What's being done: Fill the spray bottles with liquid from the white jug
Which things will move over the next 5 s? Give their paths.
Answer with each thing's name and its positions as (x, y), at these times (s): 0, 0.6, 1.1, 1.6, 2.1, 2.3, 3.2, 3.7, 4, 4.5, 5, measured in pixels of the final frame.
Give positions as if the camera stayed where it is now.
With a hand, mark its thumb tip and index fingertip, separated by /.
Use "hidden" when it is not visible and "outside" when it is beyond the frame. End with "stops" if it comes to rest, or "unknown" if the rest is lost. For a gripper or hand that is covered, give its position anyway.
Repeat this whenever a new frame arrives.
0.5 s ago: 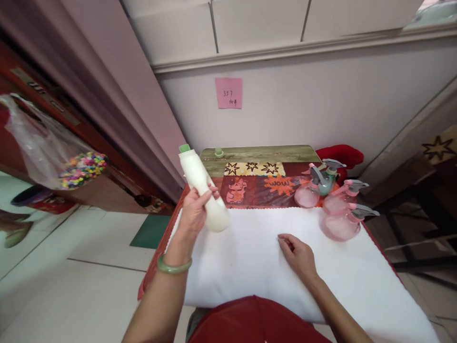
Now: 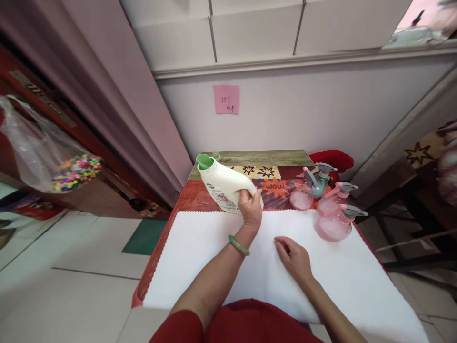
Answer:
white jug with green spout: (218, 204) (234, 214) (234, 212) stops
pink translucent spray bottle: (333, 227) (333, 227) (333, 227) (333, 227) (333, 227) (337, 221) (270, 270) (259, 241) (261, 246) (265, 230) (271, 201)
grey and pink spray head with tube: (351, 212) (351, 212) (351, 212) (351, 212) (351, 212) (352, 206) (264, 204) (245, 188) (254, 199) (213, 174) (98, 188)
right hand: (278, 243)/(276, 241) (278, 244)/(275, 241) (255, 229)/(269, 200) (245, 223)/(259, 198) (326, 229)/(366, 229) (319, 220)/(351, 222) (299, 263)/(242, 252) (281, 237)/(261, 210) (272, 222)/(238, 240) (271, 253)/(273, 212) (274, 218)/(281, 190)

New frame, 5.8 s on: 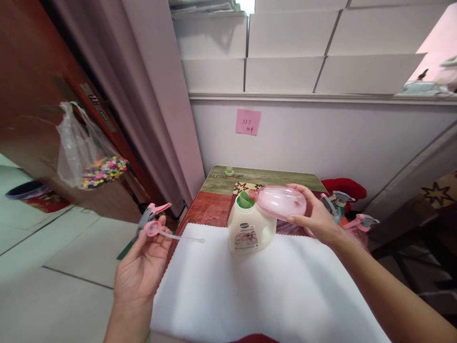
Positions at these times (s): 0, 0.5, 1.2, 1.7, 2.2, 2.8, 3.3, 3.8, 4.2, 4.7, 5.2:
pink translucent spray bottle: (280, 202) (280, 200) (281, 199) (281, 196) (281, 195) (278, 193) (276, 190) (271, 182) (260, 178) (256, 175) (257, 175)
grey and pink spray head with tube: (148, 222) (152, 221) (154, 221) (155, 220) (156, 219) (158, 220) (160, 221) (164, 221) (165, 220) stops
left hand: (146, 232)/(149, 215) (150, 233)/(154, 215) (151, 235)/(156, 215) (154, 235)/(159, 216) (155, 233)/(160, 214) (158, 232)/(160, 213) (160, 233)/(161, 214) (161, 234)/(166, 217) (162, 235)/(165, 217) (163, 235)/(166, 215) (164, 235)/(168, 219)
right hand: (286, 219)/(288, 187) (287, 216)/(287, 184) (289, 215)/(286, 182) (290, 212)/(286, 180) (288, 210)/(284, 178) (288, 208)/(279, 174) (287, 203)/(274, 171) (282, 196)/(263, 161) (270, 190)/(248, 159) (265, 188)/(240, 156) (265, 189)/(240, 157)

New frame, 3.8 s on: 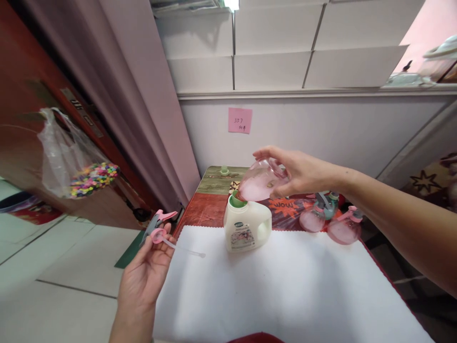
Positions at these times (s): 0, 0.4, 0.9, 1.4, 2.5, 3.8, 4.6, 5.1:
pink translucent spray bottle: (261, 180) (250, 177) (246, 175) (247, 175) (257, 175) (292, 234) (293, 231) (300, 232)
grey and pink spray head with tube: (156, 226) (157, 225) (158, 224) (160, 224) (164, 224) (197, 177) (251, 185) (263, 188)
left hand: (154, 240)/(158, 222) (155, 241)/(158, 222) (156, 240)/(158, 220) (158, 241)/(161, 224) (160, 240)/(164, 221) (207, 186)/(199, 172) (256, 195)/(253, 193) (273, 195)/(271, 187)
right hand: (272, 194)/(252, 160) (260, 189)/(236, 159) (255, 187)/(228, 156) (255, 188)/(228, 157) (264, 187)/(245, 153) (309, 238)/(295, 220) (282, 257)/(313, 222) (284, 240)/(314, 237)

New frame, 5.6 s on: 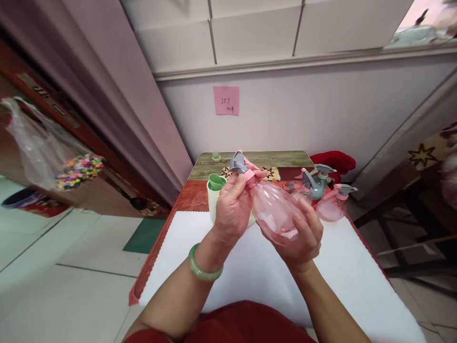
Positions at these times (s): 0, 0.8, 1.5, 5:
pink translucent spray bottle: (276, 212) (273, 215) (273, 207) (198, 187)
grey and pink spray head with tube: (241, 165) (248, 157) (242, 160) hidden
pink translucent spray bottle: (331, 208) (331, 208) (331, 208) (328, 223)
grey and pink spray head with tube: (344, 191) (344, 191) (344, 191) (359, 195)
right hand: (261, 219)/(295, 217) (292, 213)/(261, 211) (250, 227)/(296, 196) (327, 232)/(340, 207)

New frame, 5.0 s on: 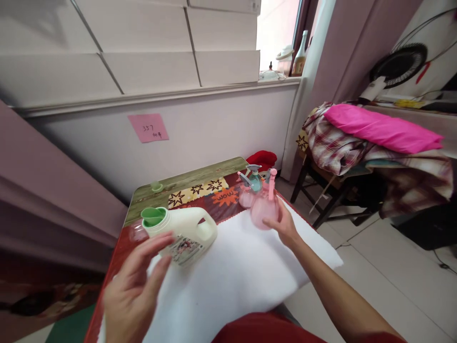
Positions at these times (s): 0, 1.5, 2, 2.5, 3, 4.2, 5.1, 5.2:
pink translucent spray bottle: (265, 212) (213, 265) (224, 241) (208, 211) (195, 203) (186, 199) (161, 196) (155, 198)
grey and pink spray head with tube: (271, 183) (144, 240) outside outside outside outside outside outside
right hand: (263, 219)/(268, 196) (225, 269)/(208, 254) (219, 264)/(232, 224) (201, 230)/(211, 194) (191, 221)/(191, 187) (188, 213)/(174, 182) (167, 203)/(123, 187) (162, 204)/(113, 192)

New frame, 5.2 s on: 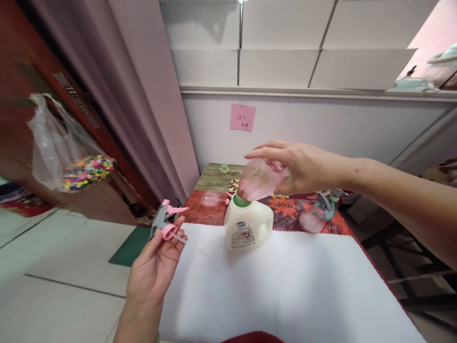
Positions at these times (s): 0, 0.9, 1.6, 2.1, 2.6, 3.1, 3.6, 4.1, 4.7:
pink translucent spray bottle: (262, 179) (250, 174) (299, 208) (312, 243) (314, 248) (316, 253) (314, 256) (319, 255) (303, 261)
grey and pink spray head with tube: (164, 217) (166, 218) (178, 188) (218, 175) (275, 194) (277, 197) (280, 201) (280, 204) (280, 200)
left hand: (163, 230)/(168, 217) (165, 230)/(171, 216) (176, 197)/(181, 185) (220, 183)/(226, 182) (280, 202)/(282, 204) (285, 208)/(286, 206) (290, 212)/(287, 207) (293, 214)/(285, 205) (289, 215)/(290, 208)
right hand: (271, 188)/(245, 161) (259, 180)/(226, 161) (306, 221)/(299, 191) (312, 264)/(329, 226) unknown

